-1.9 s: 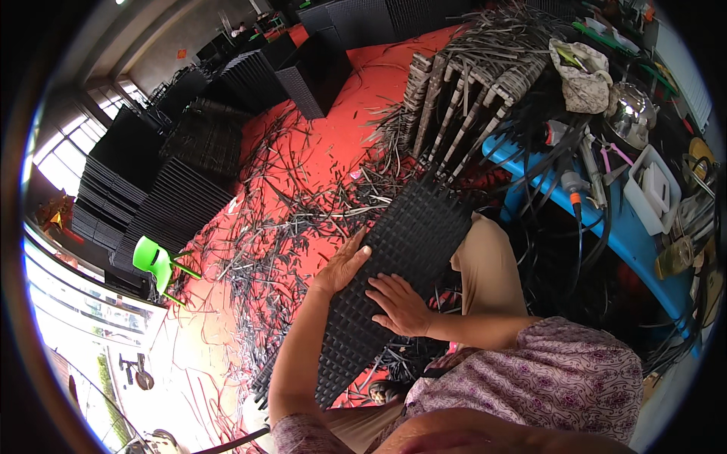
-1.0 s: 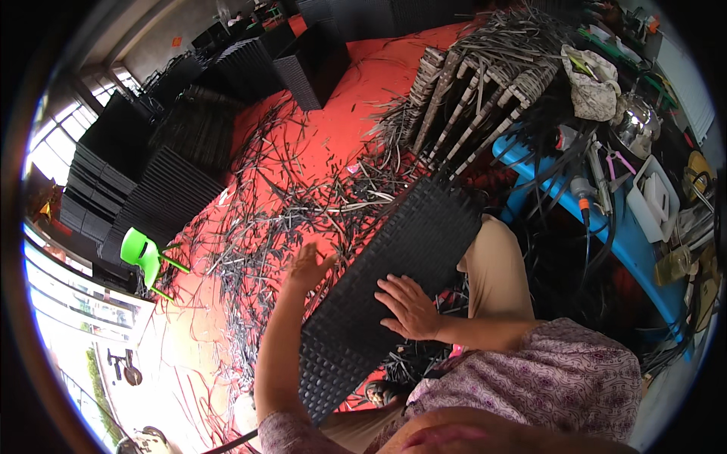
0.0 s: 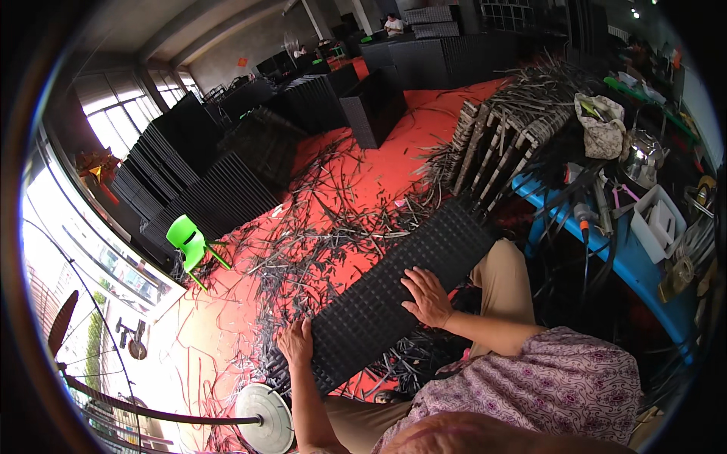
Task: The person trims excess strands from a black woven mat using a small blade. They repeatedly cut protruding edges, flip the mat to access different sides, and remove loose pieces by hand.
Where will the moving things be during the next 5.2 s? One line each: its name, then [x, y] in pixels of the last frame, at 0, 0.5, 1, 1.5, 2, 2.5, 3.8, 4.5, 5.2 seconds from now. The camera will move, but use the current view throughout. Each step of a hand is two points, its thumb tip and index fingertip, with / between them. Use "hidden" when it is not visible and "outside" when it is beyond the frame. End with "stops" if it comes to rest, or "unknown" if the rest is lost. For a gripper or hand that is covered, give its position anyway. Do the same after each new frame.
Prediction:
black woven rattan mat: [383, 301] [386, 298] [388, 295] [374, 284] [361, 290] [365, 295] [357, 266] [366, 269] [373, 286]
left hand: [306, 319]/[303, 325] [304, 318]/[301, 331] [302, 317]/[301, 328] [298, 299]/[298, 315] [307, 308]/[292, 300] [239, 374]/[240, 372] [263, 382]/[262, 376] [270, 377]/[266, 371] [280, 376]/[276, 370]
right hand: [403, 303]/[404, 279] [404, 304]/[405, 279] [402, 303]/[404, 277] [393, 273]/[398, 245] [385, 254]/[388, 228] [392, 251]/[391, 227] [390, 224]/[389, 212] [396, 229]/[394, 219] [409, 241]/[406, 229]

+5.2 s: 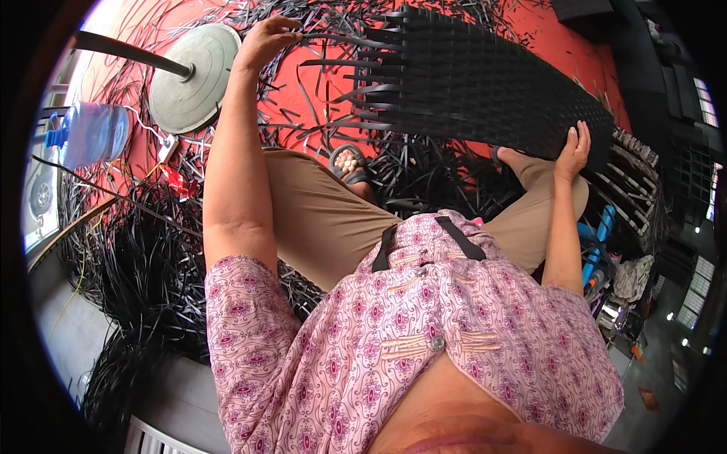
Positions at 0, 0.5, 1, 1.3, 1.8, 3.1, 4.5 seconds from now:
black woven rattan mat: [494, 85] [490, 87] [493, 87] [493, 86] [494, 84] [509, 69] [505, 55]
long black rattan strand: [335, 37] hidden hidden hidden [328, 40] [364, 68] [347, 71]
left hand: [298, 38]/[299, 27] [373, 57]/[365, 51] [359, 55]/[367, 33] [368, 53]/[378, 22] [286, 36]/outside [345, 77]/[350, 86] [331, 80]/[324, 84]
right hand: [573, 128]/[579, 120] [572, 128]/[578, 120] [572, 127]/[578, 119] [572, 126]/[578, 118] [573, 125]/[586, 120] [586, 101]/[588, 94] [576, 78]/[588, 69]

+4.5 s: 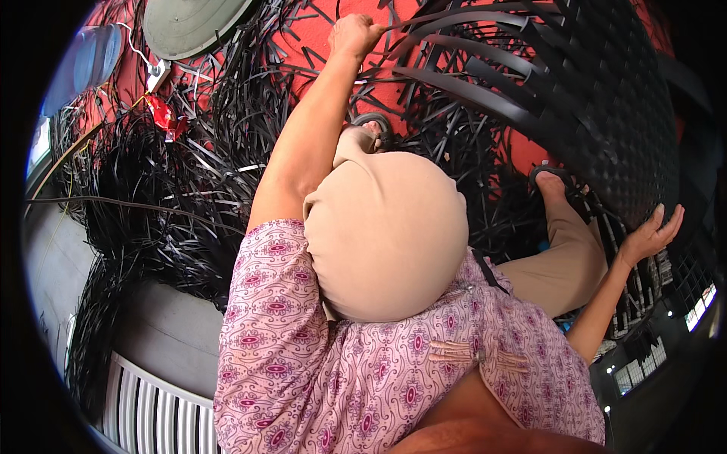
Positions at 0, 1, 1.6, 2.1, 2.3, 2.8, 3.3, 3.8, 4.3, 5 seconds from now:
black woven rattan mat: [613, 113] [590, 113] [586, 172] [568, 210] [558, 210] [552, 197] [550, 200] [575, 300] [576, 271] [571, 262]
long black rattan strand: [409, 22] [378, 32] [245, 47] [196, 51] [176, 53] hidden hidden hidden hidden hidden
left hand: [383, 27]/[372, 27] [360, 40]/[349, 37] [189, 40]/[174, 58] [138, 79]/[127, 108] [115, 103]/[139, 103] [90, 174]/[116, 159] [114, 234]/[127, 224] [530, 267]/[583, 257] [539, 203]/[593, 205] [531, 200]/[580, 188]
right hand: [663, 206]/[678, 204] [651, 210]/[669, 202] [615, 225]/[637, 220] [591, 243]/[614, 242] [586, 252]/[607, 250] [588, 256]/[607, 251] [585, 258]/[605, 253] [561, 272]/[606, 272] [570, 230]/[594, 230] [558, 234]/[592, 237]

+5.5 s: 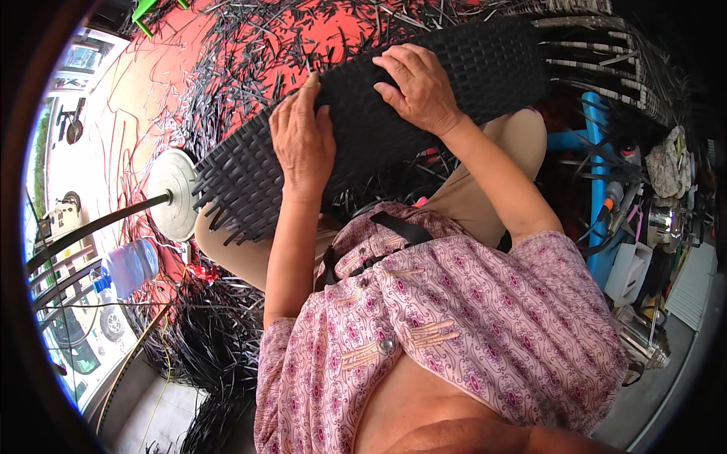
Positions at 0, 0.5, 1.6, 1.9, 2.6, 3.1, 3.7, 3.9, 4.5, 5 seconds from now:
black woven rattan mat: [369, 113] [374, 104] [360, 65] [306, 104] [305, 112] [311, 106] [325, 107] [312, 110] [317, 119] [309, 112]
left hand: [323, 106]/[313, 73] [339, 91]/[337, 64] [302, 42]/[270, 22] [229, 71]/[209, 61] [312, 75]/[305, 51] [319, 86]/[303, 55] [328, 86]/[316, 61] [315, 91]/[304, 68] [312, 87]/[308, 58] [325, 73]/[319, 42]
right hand: [378, 85]/[378, 61] [373, 68]/[385, 66] [511, 13]/[498, 24] [452, 52]/[451, 63] [459, 58]/[464, 58] [449, 64]/[459, 66] unknown

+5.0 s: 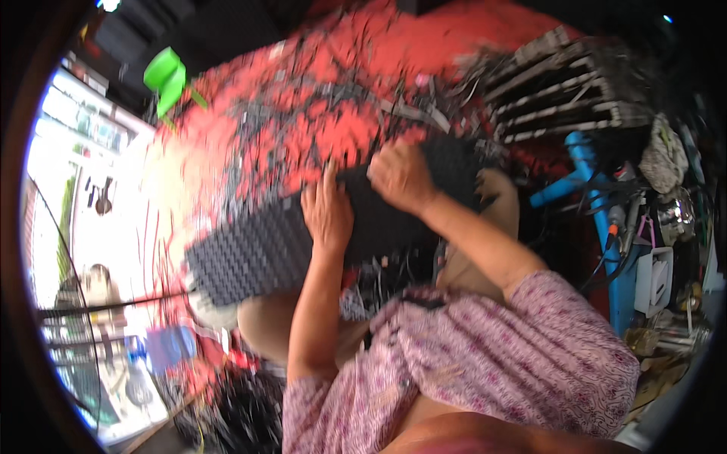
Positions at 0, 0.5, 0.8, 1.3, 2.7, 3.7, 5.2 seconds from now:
black woven rattan mat: [335, 221] [332, 213] [331, 219] [333, 221] [334, 224] [330, 218] [352, 228]
left hand: [342, 186]/[333, 161] [340, 194]/[326, 165] [342, 203]/[328, 175] [324, 204]/[313, 176] [303, 229]/[292, 211] [312, 221]/[302, 203] [410, 187]/[415, 163]
right hand: [374, 174]/[382, 174] [373, 179]/[381, 176] [376, 191]/[383, 188] [376, 184]/[382, 182] [349, 227]/[346, 188] [345, 213]/[344, 191] [458, 147]/[460, 152]

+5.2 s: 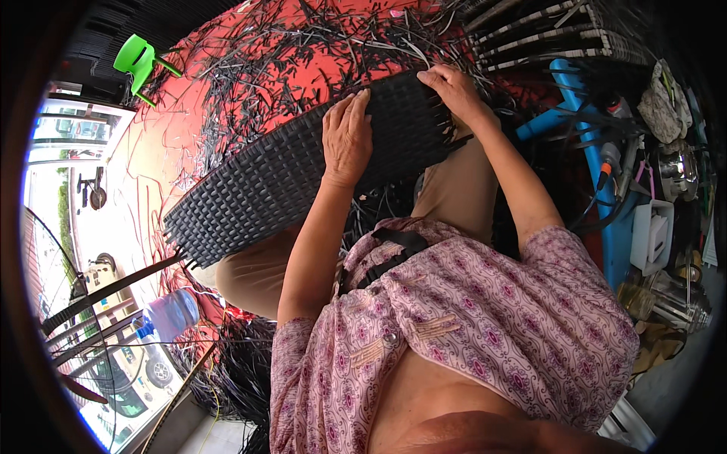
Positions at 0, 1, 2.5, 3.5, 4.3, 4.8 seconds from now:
black woven rattan mat: [309, 165] [302, 167] [281, 137] [279, 144] [293, 141] [302, 142]
left hand: [366, 116]/[367, 91] [368, 123]/[360, 92] [351, 77]/[346, 50] [349, 82]/[342, 52] [352, 88]/[345, 61] [358, 101]/[351, 75]
right hand: [419, 71]/[426, 78] [427, 85]/[431, 69] [362, 76]/[367, 68] [361, 67]/[391, 30] [368, 82]/[390, 47] [373, 90]/[396, 54]

